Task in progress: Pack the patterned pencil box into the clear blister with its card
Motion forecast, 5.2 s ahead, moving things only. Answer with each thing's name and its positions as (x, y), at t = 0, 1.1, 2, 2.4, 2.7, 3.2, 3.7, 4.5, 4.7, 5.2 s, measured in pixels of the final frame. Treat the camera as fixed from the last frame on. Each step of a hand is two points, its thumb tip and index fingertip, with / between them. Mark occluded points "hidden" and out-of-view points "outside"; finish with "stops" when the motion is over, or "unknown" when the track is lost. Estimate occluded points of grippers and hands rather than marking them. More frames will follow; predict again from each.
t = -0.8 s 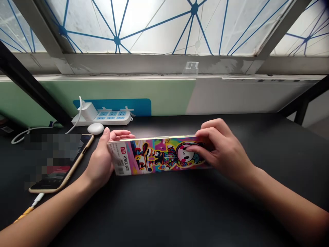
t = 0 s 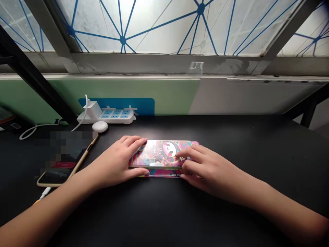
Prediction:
colorful printed backing card: (166, 172) (171, 151) (168, 149) (170, 152) (171, 150) (172, 148) (170, 146) (211, 147) (205, 146) (214, 145)
clear plastic blister: (164, 156) (170, 159) (168, 163) hidden hidden hidden hidden (155, 149) (152, 147) (149, 144)
patterned green pencil box: (164, 154) (169, 159) (167, 163) hidden hidden hidden hidden (154, 148) (153, 146) (149, 143)
left hand: (146, 170)/(148, 142) (153, 169)/(161, 142) (148, 166)/(150, 157) (147, 166)/(154, 162) (150, 170)/(151, 140) (148, 167)/(147, 138) (147, 165)/(144, 136) (148, 166)/(148, 139) (156, 166)/(157, 140) (153, 162)/(152, 137)
right hand: (184, 171)/(185, 174) (187, 153)/(188, 142) (189, 160)/(181, 155) (183, 161)/(173, 153) (178, 175)/(169, 150) (152, 181)/(148, 148) (139, 181)/(133, 152) (185, 165)/(179, 146) (169, 163)/(163, 142) (188, 152)/(172, 141)

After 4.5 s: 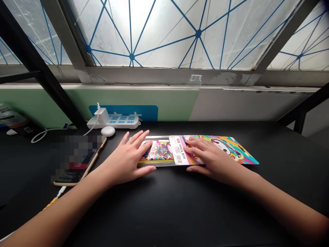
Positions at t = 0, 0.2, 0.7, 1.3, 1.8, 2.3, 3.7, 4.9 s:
colorful printed backing card: (211, 150) (208, 150) (215, 150) (252, 159) (186, 180) (182, 177) (180, 174) (169, 158)
clear plastic blister: (160, 152) (157, 150) (154, 147) (154, 144) (165, 141) (166, 141) (168, 141) (168, 144)
patterned green pencil box: (159, 151) (159, 149) (155, 147) (154, 143) (166, 140) (167, 141) stops
left hand: (154, 167)/(154, 143) (161, 168)/(162, 144) (159, 164)/(158, 141) (153, 149)/(155, 137) (164, 146)/(165, 136) (166, 154)/(166, 137) (165, 147)/(167, 138) (161, 146)/(162, 134)
right hand: (188, 167)/(182, 149) (173, 165)/(167, 145) (190, 155)/(176, 145) (215, 157)/(197, 142) (137, 208)/(136, 181) (143, 198)/(137, 178) (140, 188)/(139, 185) (178, 151)/(179, 136)

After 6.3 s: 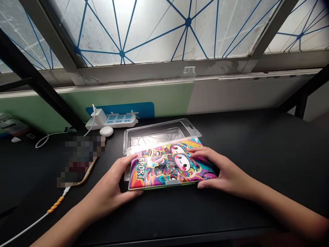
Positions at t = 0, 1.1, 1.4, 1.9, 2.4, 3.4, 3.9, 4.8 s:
patterned green pencil box: (171, 166) (173, 167) (177, 169) (173, 168) (173, 166) (170, 164) (167, 171) (171, 161)
left hand: (137, 186)/(138, 155) (138, 183)/(136, 160) (137, 184)/(140, 163) (139, 177)/(141, 174) (139, 183)/(137, 155) (142, 185)/(142, 157) (131, 183)/(132, 151) (124, 170)/(133, 152)
right hand: (198, 184)/(192, 156) (208, 193)/(193, 159) (201, 175)/(197, 160) (196, 157)/(195, 149) (194, 155)/(193, 150) (167, 148)/(168, 151) (181, 210)/(177, 205) (200, 168)/(196, 143)

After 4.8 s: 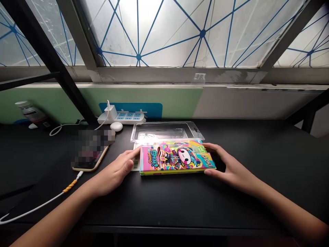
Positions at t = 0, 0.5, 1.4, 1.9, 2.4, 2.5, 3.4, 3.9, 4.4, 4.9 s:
colorful printed backing card: (172, 141) (172, 141) (172, 141) (172, 152) (176, 162) (179, 169) (210, 153) (218, 149) (222, 148) (219, 150)
clear plastic blister: (167, 132) (167, 132) (167, 132) (167, 130) (156, 130) (157, 130) (159, 144) (161, 145) stops
patterned green pencil box: (177, 158) (174, 146) (167, 131) (166, 130) (155, 130) (155, 130) (155, 146) (157, 147) stops
left hand: (135, 161)/(142, 147) (146, 158)/(141, 130) (151, 142)/(147, 127) (152, 140)/(155, 131) (154, 141)/(151, 126) (153, 140)/(152, 127) (155, 148)/(154, 138) stops
right hand: (204, 168)/(201, 145) (201, 159)/(201, 132) (187, 142)/(183, 128) (177, 185)/(165, 154) (177, 155)/(179, 150) (177, 154)/(183, 153) (193, 137)/(195, 141) (197, 137)/(199, 140) (198, 140)/(204, 140) (196, 140)/(202, 141)

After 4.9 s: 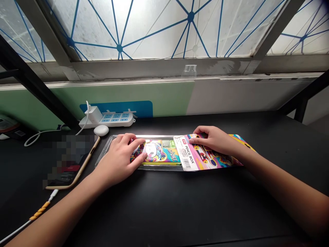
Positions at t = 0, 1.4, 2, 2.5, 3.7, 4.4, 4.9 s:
colorful printed backing card: (214, 152) (195, 159) (171, 160) (172, 161) (166, 151) (160, 174) (161, 171)
clear plastic blister: (148, 153) (159, 162) hidden hidden (165, 135) (160, 158) (160, 158)
patterned green pencil box: (147, 152) (138, 162) hidden hidden hidden (158, 156) (159, 156)
left hand: (146, 153)/(145, 142) (112, 131)/(125, 129) (129, 145)/(126, 129) (131, 140)/(129, 131) (121, 129)/(131, 132) (139, 161)/(146, 145) (145, 171)/(149, 146)
right hand: (189, 140)/(196, 140) (164, 153)/(166, 140) (162, 153)/(164, 141) (177, 146)/(180, 147) (182, 143)/(185, 139) (174, 169)/(171, 173) (172, 174)/(172, 175)

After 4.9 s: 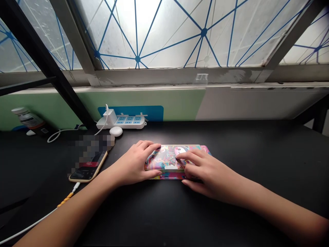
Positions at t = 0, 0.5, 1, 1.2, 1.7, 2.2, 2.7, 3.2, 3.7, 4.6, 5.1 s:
colorful printed backing card: (174, 174) (178, 151) (176, 144) (176, 147) (174, 151) (184, 152) (195, 149) (215, 150) (225, 148) (189, 188) (184, 183)
clear plastic blister: (174, 160) (178, 155) (176, 151) (176, 157) hidden hidden hidden (166, 151) (162, 147) (175, 149) (177, 148)
patterned green pencil box: (173, 158) (177, 154) (176, 150) (176, 156) hidden hidden hidden (163, 150) (161, 146) (173, 147) (175, 147)
left hand: (159, 172)/(163, 149) (159, 166)/(165, 140) (155, 154)/(155, 140) (156, 158)/(157, 150) (162, 172)/(166, 147) (163, 172)/(159, 142) (164, 170)/(159, 142) (161, 167)/(159, 142) (150, 151)/(148, 142) (159, 154)/(157, 141) (160, 153)/(158, 140)
right hand: (186, 177)/(186, 177) (192, 154)/(192, 137) (196, 153)/(198, 145) (201, 156)/(194, 151) (186, 171)/(175, 151) (204, 176)/(188, 155) (185, 174)/(175, 148) (185, 169)/(178, 144) (206, 152)/(186, 142) (151, 218)/(147, 185) (151, 225)/(141, 178)

